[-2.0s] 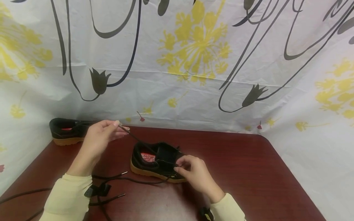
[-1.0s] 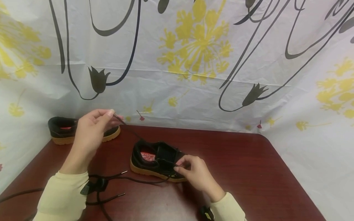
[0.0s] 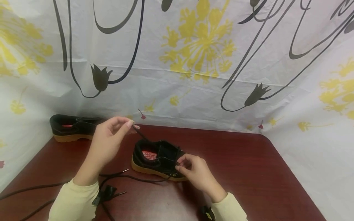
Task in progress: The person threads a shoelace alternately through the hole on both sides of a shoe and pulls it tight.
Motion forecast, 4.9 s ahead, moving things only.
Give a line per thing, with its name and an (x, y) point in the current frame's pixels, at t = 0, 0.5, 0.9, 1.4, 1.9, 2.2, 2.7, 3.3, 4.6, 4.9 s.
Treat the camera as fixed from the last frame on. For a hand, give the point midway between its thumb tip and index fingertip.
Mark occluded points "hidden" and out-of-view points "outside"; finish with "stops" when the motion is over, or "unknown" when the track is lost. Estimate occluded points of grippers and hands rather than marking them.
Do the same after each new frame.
black shoelace: (145, 139) (144, 140) (150, 144) (155, 145) (157, 180) (156, 181) (143, 180) (155, 181) (155, 182) (166, 180)
left hand: (137, 123) (146, 128) (153, 133) (159, 137) (165, 127) (162, 130) (156, 134) (156, 138) stops
right hand: (180, 167) (180, 166) (179, 166) (180, 162) (183, 149) (182, 151) (152, 179) (124, 194) (129, 203) (136, 186)

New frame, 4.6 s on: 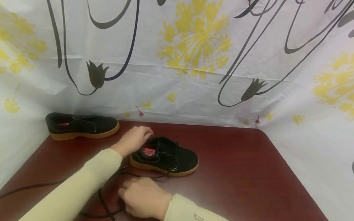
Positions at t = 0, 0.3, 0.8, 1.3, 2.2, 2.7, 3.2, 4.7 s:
black shoelace: (155, 178) (165, 176) (160, 184) (141, 191) (114, 205) (150, 186) (176, 171) (179, 163)
left hand: (155, 136) (156, 135) (157, 135) (156, 136) (157, 135) (156, 135) (162, 134) (178, 143)
right hand: (129, 199) (136, 183) (124, 197) outside (120, 207) (146, 171) (178, 129) (183, 128)

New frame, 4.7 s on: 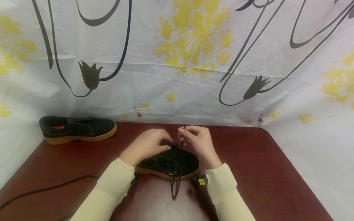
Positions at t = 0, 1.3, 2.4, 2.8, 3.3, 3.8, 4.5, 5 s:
black shoelace: (179, 167) (178, 167) (177, 166) (178, 165) (177, 164) (173, 164) (174, 162) (173, 157)
left hand: (177, 145) (172, 143) (172, 146) (169, 147) (165, 143) (161, 145) (156, 139) (149, 139)
right hand: (182, 130) (175, 138) (177, 137) (185, 134) (179, 141) (175, 142) stops

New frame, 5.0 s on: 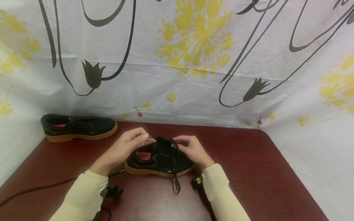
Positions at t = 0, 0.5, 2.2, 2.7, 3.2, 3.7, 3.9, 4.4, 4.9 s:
black shoelace: (174, 156) (154, 141) hidden hidden (153, 178) (176, 181) (183, 183) (170, 172) (168, 167)
black shoe with tan sole: (160, 158) (160, 158) (161, 157) (161, 153) (161, 153) (161, 153) (161, 153) (166, 153) (166, 151)
left hand: (150, 139) (127, 142) unknown
right hand: (175, 144) (176, 143) (175, 142) (158, 149) outside outside (167, 219) (169, 176) (168, 169)

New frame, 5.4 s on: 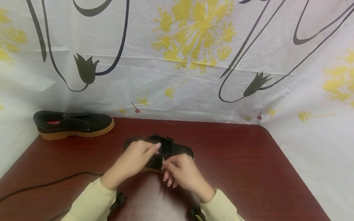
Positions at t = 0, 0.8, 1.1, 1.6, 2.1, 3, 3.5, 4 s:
black shoelace: (165, 165) (163, 159) (159, 151) (149, 141) (136, 137) (108, 131) (101, 147) (107, 160)
black shoe with tan sole: (162, 153) (163, 153) (161, 156) (158, 157) (157, 157) (155, 156) stops
left hand: (161, 153) (165, 155) (161, 145) (147, 132) (125, 124) (78, 115) (80, 132) (96, 142)
right hand: (165, 167) (163, 166) (167, 164) (168, 162) (180, 154) (174, 160) (174, 148) (153, 145)

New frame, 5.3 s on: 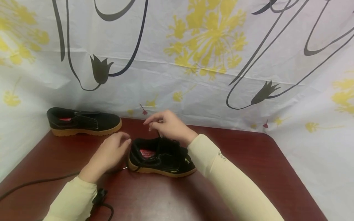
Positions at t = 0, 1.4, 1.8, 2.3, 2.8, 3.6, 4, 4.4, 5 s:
black shoelace: (136, 168) (156, 130) (160, 130) (164, 131) (168, 134) stops
left hand: (134, 138) (170, 129) (172, 133) (173, 136) (169, 139) (165, 132) (168, 147) (170, 148) (167, 147)
right hand: (150, 125) (174, 138) stops

